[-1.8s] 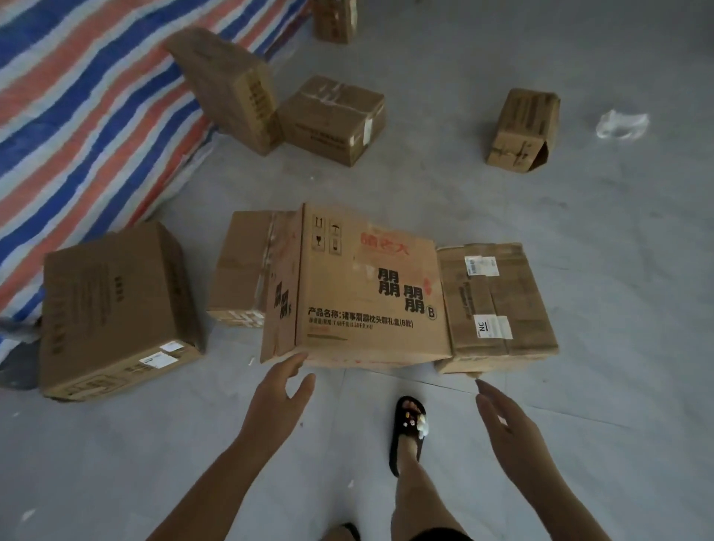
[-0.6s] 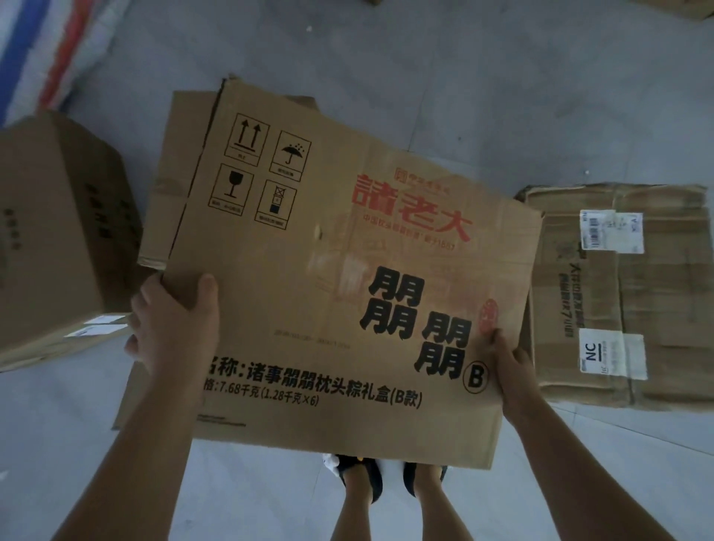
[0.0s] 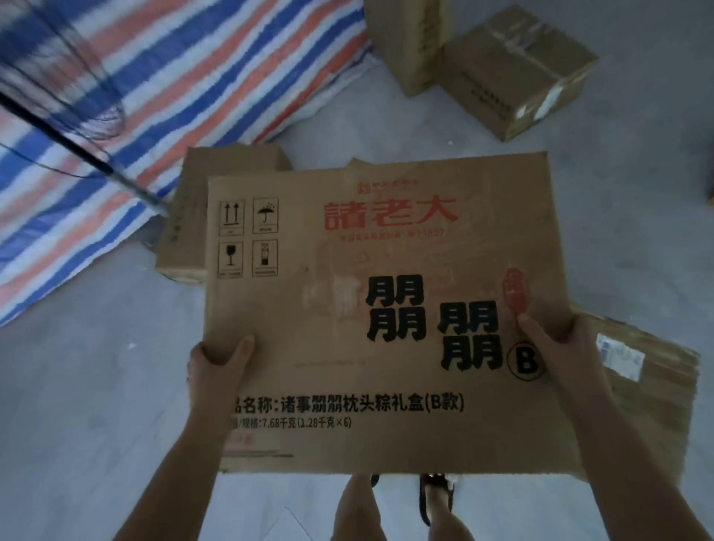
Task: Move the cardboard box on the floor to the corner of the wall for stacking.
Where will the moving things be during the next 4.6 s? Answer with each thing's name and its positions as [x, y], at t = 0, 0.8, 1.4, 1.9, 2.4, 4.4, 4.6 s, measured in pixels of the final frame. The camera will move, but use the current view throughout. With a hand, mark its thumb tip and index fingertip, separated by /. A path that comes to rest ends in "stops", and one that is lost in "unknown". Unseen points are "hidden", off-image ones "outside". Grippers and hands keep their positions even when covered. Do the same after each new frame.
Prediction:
cardboard box with red and large black Chinese characters: [385, 318] outside hidden hidden hidden hidden hidden
left hand: [254, 332]/[214, 340] outside unknown
right hand: [516, 308]/[546, 315] outside outside outside unknown

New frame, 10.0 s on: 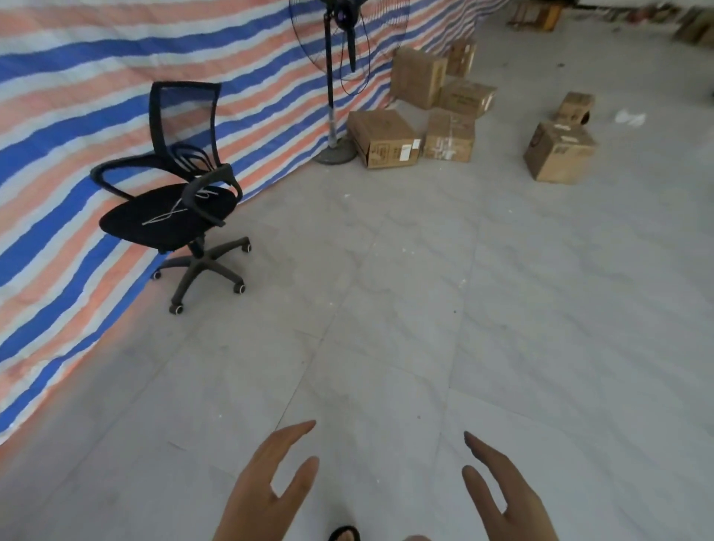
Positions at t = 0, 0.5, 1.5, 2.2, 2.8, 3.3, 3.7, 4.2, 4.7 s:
long flat cardboard box with small print and green logo: [384, 138] [384, 138] [384, 138] [384, 138] [384, 138] [383, 137] [391, 128] [397, 105] [392, 95]
left hand: [318, 469]/[315, 419] [408, 224]/[409, 213] [392, 90]/[395, 86] [404, 67]/[405, 64] [384, 101]/[379, 104] [366, 140]/[364, 146] [372, 120]/[372, 124] [372, 85]/[373, 92] [397, 73]/[398, 83]
right hand: [475, 476]/[470, 427] [497, 232]/[494, 216] [448, 101]/[446, 82] [447, 67]/[445, 67] [425, 97]/[425, 102] [417, 134]/[418, 141] [422, 116]/[422, 121] [428, 80]/[430, 90] [415, 60]/[414, 69]

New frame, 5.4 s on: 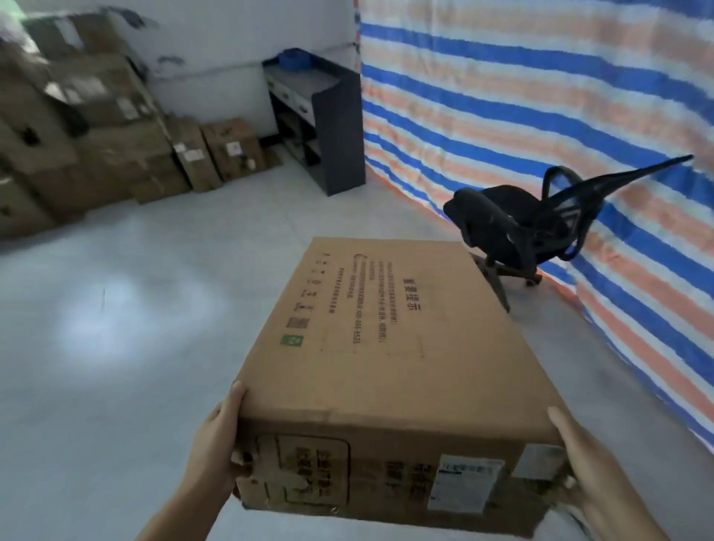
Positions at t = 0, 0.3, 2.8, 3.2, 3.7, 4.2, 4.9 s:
long flat cardboard box with small print and green logo: [396, 379] [326, 330] [169, 77] [153, 77] [161, 98] [163, 89] [161, 97]
left hand: [235, 379]/[246, 397] [178, 340]/[191, 357] [143, 5]/[137, 5] [147, 10]/[140, 8] [156, 48]/[153, 42] [151, 68]/[146, 64] [138, 74]/[132, 82]
right hand: [542, 400]/[554, 410] [431, 305]/[439, 322] [213, 87]/[206, 99] [198, 88]/[190, 96] [191, 115]/[188, 122] [171, 59]/[178, 69] [164, 69]/[171, 70]

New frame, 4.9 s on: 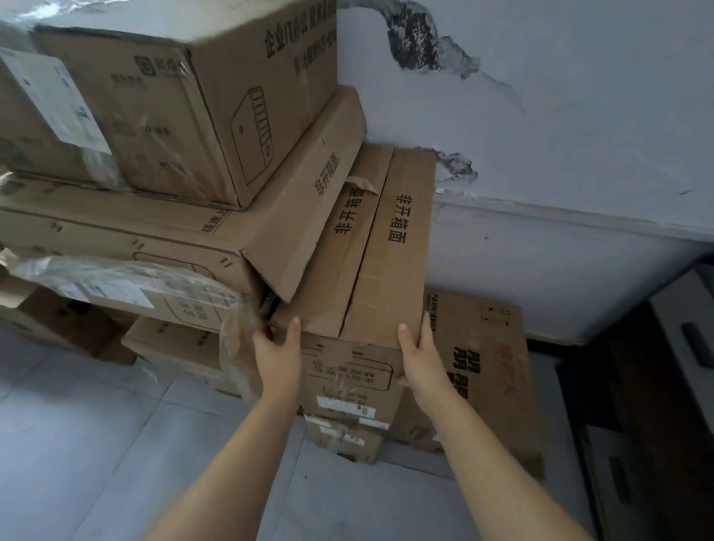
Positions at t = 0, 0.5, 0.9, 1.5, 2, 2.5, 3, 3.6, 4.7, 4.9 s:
left hand: [295, 316]/[266, 320] [281, 366]/[260, 347] outside outside unknown
right hand: [402, 320]/[426, 307] [434, 369]/[451, 327] outside unknown

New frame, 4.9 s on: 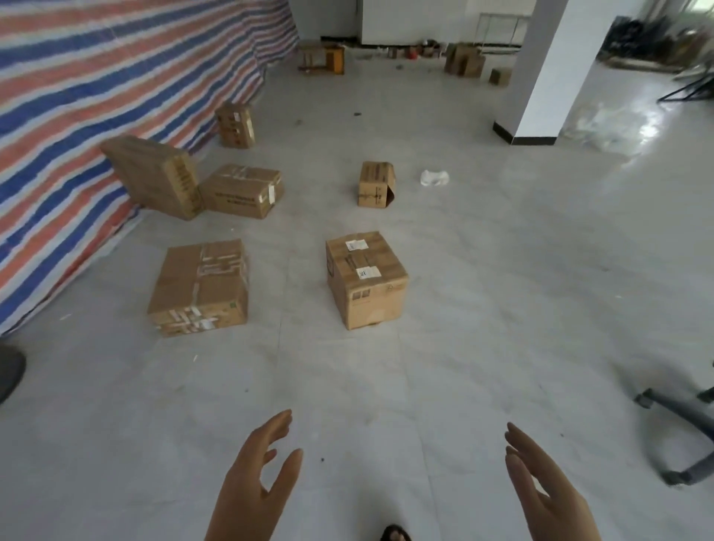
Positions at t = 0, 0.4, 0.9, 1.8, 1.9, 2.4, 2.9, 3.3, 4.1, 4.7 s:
taped cardboard box with two white NC labels: [367, 279] [367, 279] [367, 279] [364, 272] [363, 266] [346, 222] [341, 200] [368, 266] outside hidden
left hand: [305, 451]/[298, 416] [341, 268]/[339, 240] [350, 190]/[350, 176] [349, 276]/[346, 282] [350, 272]/[347, 275] [338, 213]/[335, 216] [372, 185]/[365, 189] [458, 251]/[449, 263] outside unknown
right hand: [498, 459]/[505, 429] [453, 256]/[449, 233] [428, 182]/[426, 178] [397, 264]/[395, 268] [398, 259]/[395, 261] [383, 193]/[379, 193] [388, 157]/[382, 159] [384, 186]/[369, 193] outside unknown

